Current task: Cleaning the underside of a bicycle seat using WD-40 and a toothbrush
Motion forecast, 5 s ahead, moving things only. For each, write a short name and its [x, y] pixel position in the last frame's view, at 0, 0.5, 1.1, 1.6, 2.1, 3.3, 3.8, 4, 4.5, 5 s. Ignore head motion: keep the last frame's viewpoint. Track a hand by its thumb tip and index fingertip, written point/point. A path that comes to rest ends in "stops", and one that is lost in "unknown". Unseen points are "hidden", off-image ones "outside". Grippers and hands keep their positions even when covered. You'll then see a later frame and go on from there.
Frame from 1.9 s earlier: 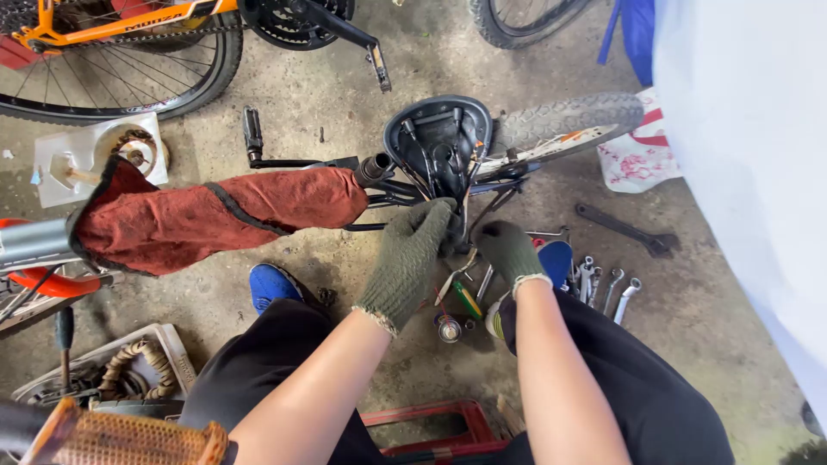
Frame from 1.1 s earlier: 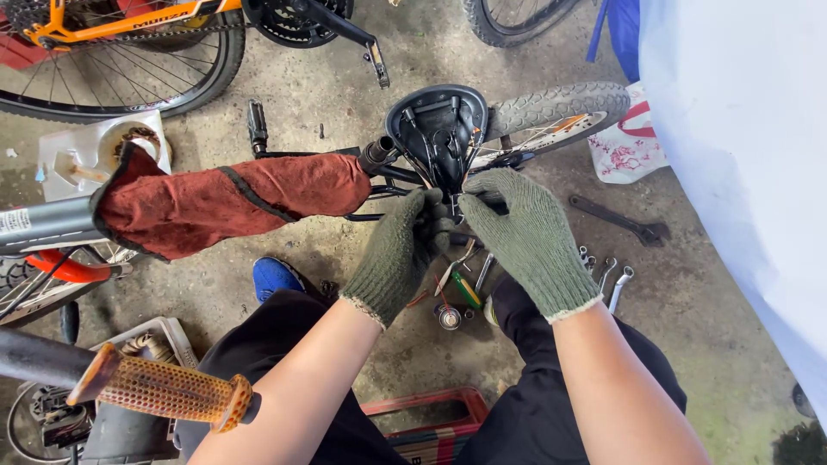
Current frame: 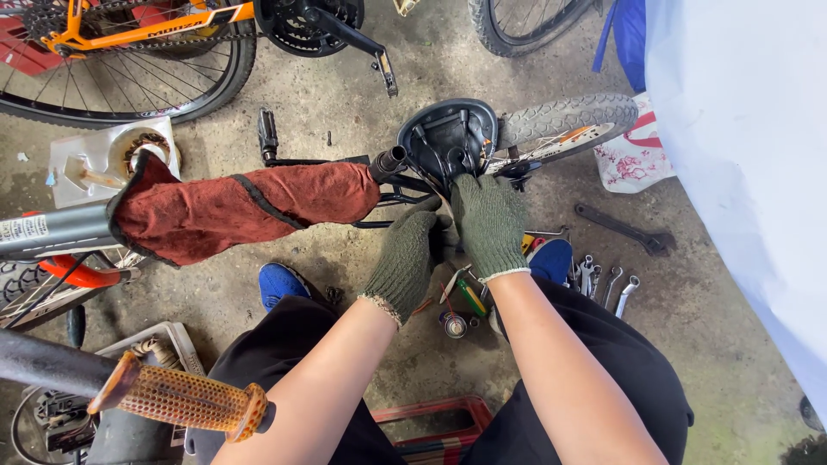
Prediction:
left hand: [438, 216]/[441, 201] [456, 218]/[452, 204] [471, 243]/[472, 238] [472, 236]/[476, 231] [468, 226]/[475, 220] [468, 223]/[464, 199] [473, 215]/[475, 196] [459, 205]/[470, 201] [458, 212]/[468, 207] [396, 236]/[406, 229]
right hand: [462, 193]/[468, 176] [452, 186]/[457, 171] [452, 174]/[457, 161] [445, 178]/[449, 167] [438, 185]/[442, 174] [447, 187]/[440, 167] [452, 177]/[447, 161] [453, 174]/[449, 161] [447, 168]/[449, 156] [446, 169]/[448, 159]

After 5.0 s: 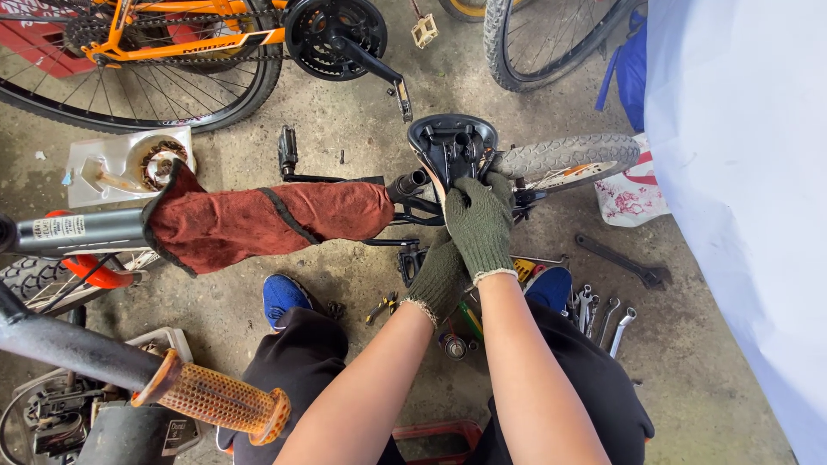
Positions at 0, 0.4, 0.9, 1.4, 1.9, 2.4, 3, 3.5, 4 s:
left hand: [403, 253]/[412, 246] [396, 265]/[403, 257] [469, 245]/[471, 236] [474, 243]/[473, 232] [476, 245]/[468, 232] [460, 239]/[456, 225] [464, 198]/[455, 181] [459, 206]/[456, 183] [500, 236]/[497, 220]
right hand: [456, 191]/[459, 182] [451, 193]/[458, 182] [455, 195]/[463, 186] [480, 182]/[482, 176] [504, 212]/[500, 199] [512, 231]/[508, 228] [505, 219]/[496, 220] [512, 208]/[502, 210] [489, 222]/[486, 212]

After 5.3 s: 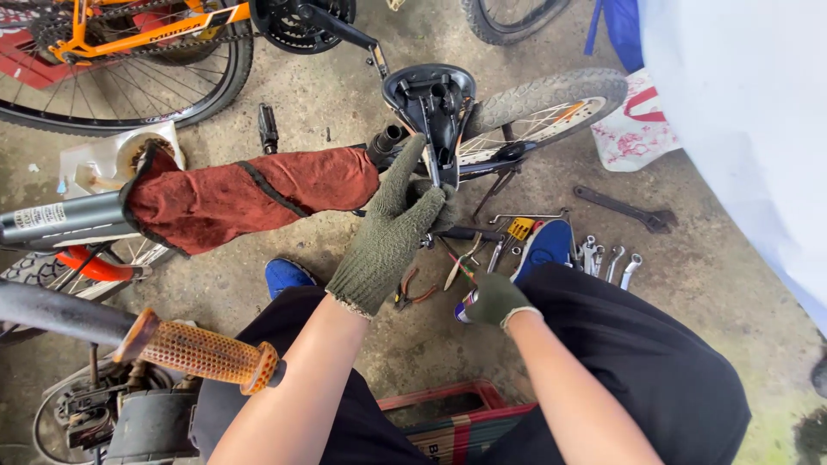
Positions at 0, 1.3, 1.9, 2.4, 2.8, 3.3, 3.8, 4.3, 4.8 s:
WD-40 spray can: [470, 307] [577, 196] [594, 210] [516, 192] [539, 203] [538, 202] [549, 189] [539, 210] [539, 209]
long metal bolt: [433, 169] [447, 172] [440, 165] hidden hidden hidden [428, 123] [440, 127] [445, 124]
left hand: [437, 193]/[420, 147] [438, 189]/[435, 136] [434, 184]/[444, 142] [494, 199]/[495, 162] [499, 205]/[499, 183] [481, 193]/[497, 181] [424, 165]/[426, 155] [432, 159]/[432, 160] [435, 159]/[434, 161]
right hand: [464, 311]/[472, 282] [594, 154]/[641, 116] [553, 161]/[595, 114] [452, 205]/[498, 144] [488, 192]/[532, 134] [510, 178]/[557, 122] [492, 201]/[562, 132] [479, 204]/[533, 158] [489, 205]/[532, 163]

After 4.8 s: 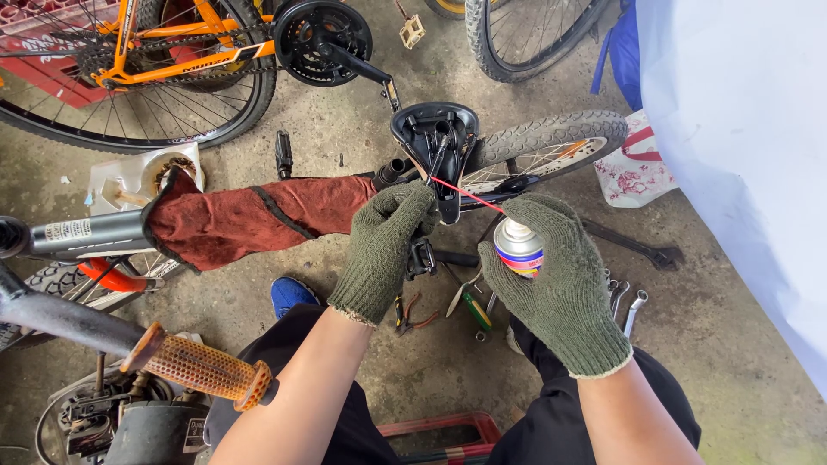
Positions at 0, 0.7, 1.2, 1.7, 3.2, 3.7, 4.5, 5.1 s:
WD-40 spray can: [518, 247] [522, 245] [524, 246] [530, 243] [546, 235] [533, 242] [533, 242] [554, 240]
long metal bolt: [438, 159] [439, 160] [440, 161] [443, 163] [449, 183] [439, 182] [442, 184] [449, 183]
right hand: [475, 239]/[515, 202] [475, 238]/[518, 202] [477, 237]/[517, 200] [484, 237]/[524, 197] [498, 241]/[540, 193] [481, 238]/[522, 198] [491, 260]/[531, 197] [504, 237]/[547, 193]

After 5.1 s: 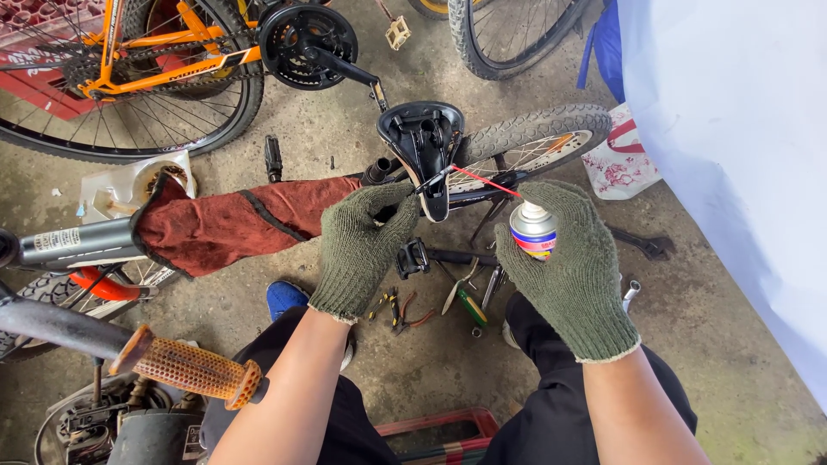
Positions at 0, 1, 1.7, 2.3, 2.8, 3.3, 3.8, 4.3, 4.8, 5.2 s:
WD-40 spray can: [534, 230] [492, 298] [439, 329] stops
white and green toothbrush: [457, 284] [457, 284] [457, 284] [457, 284] [464, 277] [465, 263] [494, 199] [432, 193] [421, 199] [441, 181]
long metal bolt: [434, 180] [441, 202] [442, 205] [439, 204] [441, 199] [432, 197] [414, 183] [419, 168] stops
left hand: [404, 196]/[407, 181] [425, 211]/[421, 196] [412, 218]/[416, 205] [410, 219]/[415, 209] [408, 214]/[414, 200] [414, 209]/[412, 195] [401, 193]/[406, 204] [396, 184]/[406, 194] stops
right hand: [491, 231]/[531, 186] [477, 290]/[507, 257] [443, 346]/[444, 315] [444, 304]/[455, 296] [448, 299]/[461, 304] [462, 290]/[468, 287] [492, 249]/[502, 239] [468, 238]/[466, 193] [466, 242]/[455, 199] [474, 225]/[467, 186]

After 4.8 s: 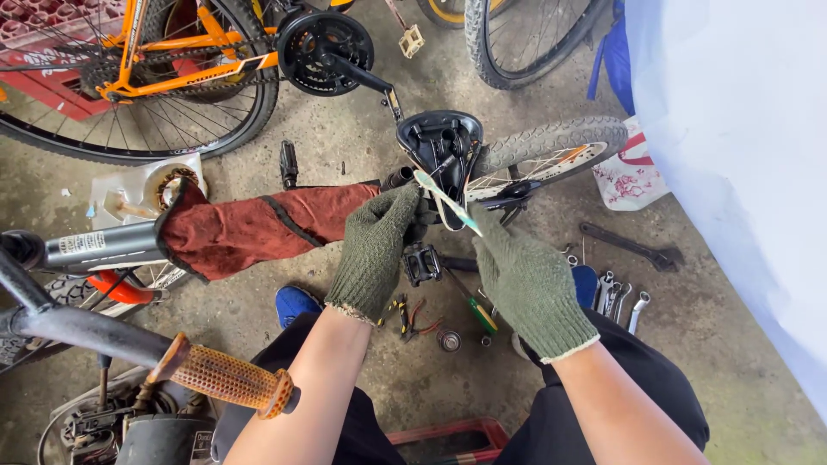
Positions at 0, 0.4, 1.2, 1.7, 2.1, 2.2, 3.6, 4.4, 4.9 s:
white and green toothbrush: [450, 203] [470, 185] [515, 155] [493, 159] [481, 169] [479, 167] [424, 203] [406, 225] [420, 215]
long metal bolt: [438, 169] [435, 174] [462, 206] [463, 218] [461, 224] [456, 219] [390, 191] [395, 181] [392, 192]
left hand: [414, 190]/[421, 195] [418, 193]/[423, 198] [468, 212]/[467, 215] [470, 255]/[449, 178] [463, 274]/[448, 174] [460, 266]/[436, 171] [385, 197]/[396, 156] [373, 197]/[380, 153] [380, 199]/[385, 157]
right hand: [483, 246]/[474, 203] [492, 229]/[487, 191] [471, 201]/[470, 201] [464, 222]/[475, 229] [462, 231]/[472, 237] [466, 227]/[470, 239] [423, 253]/[416, 242] [428, 276]/[419, 258] [427, 260]/[426, 242]

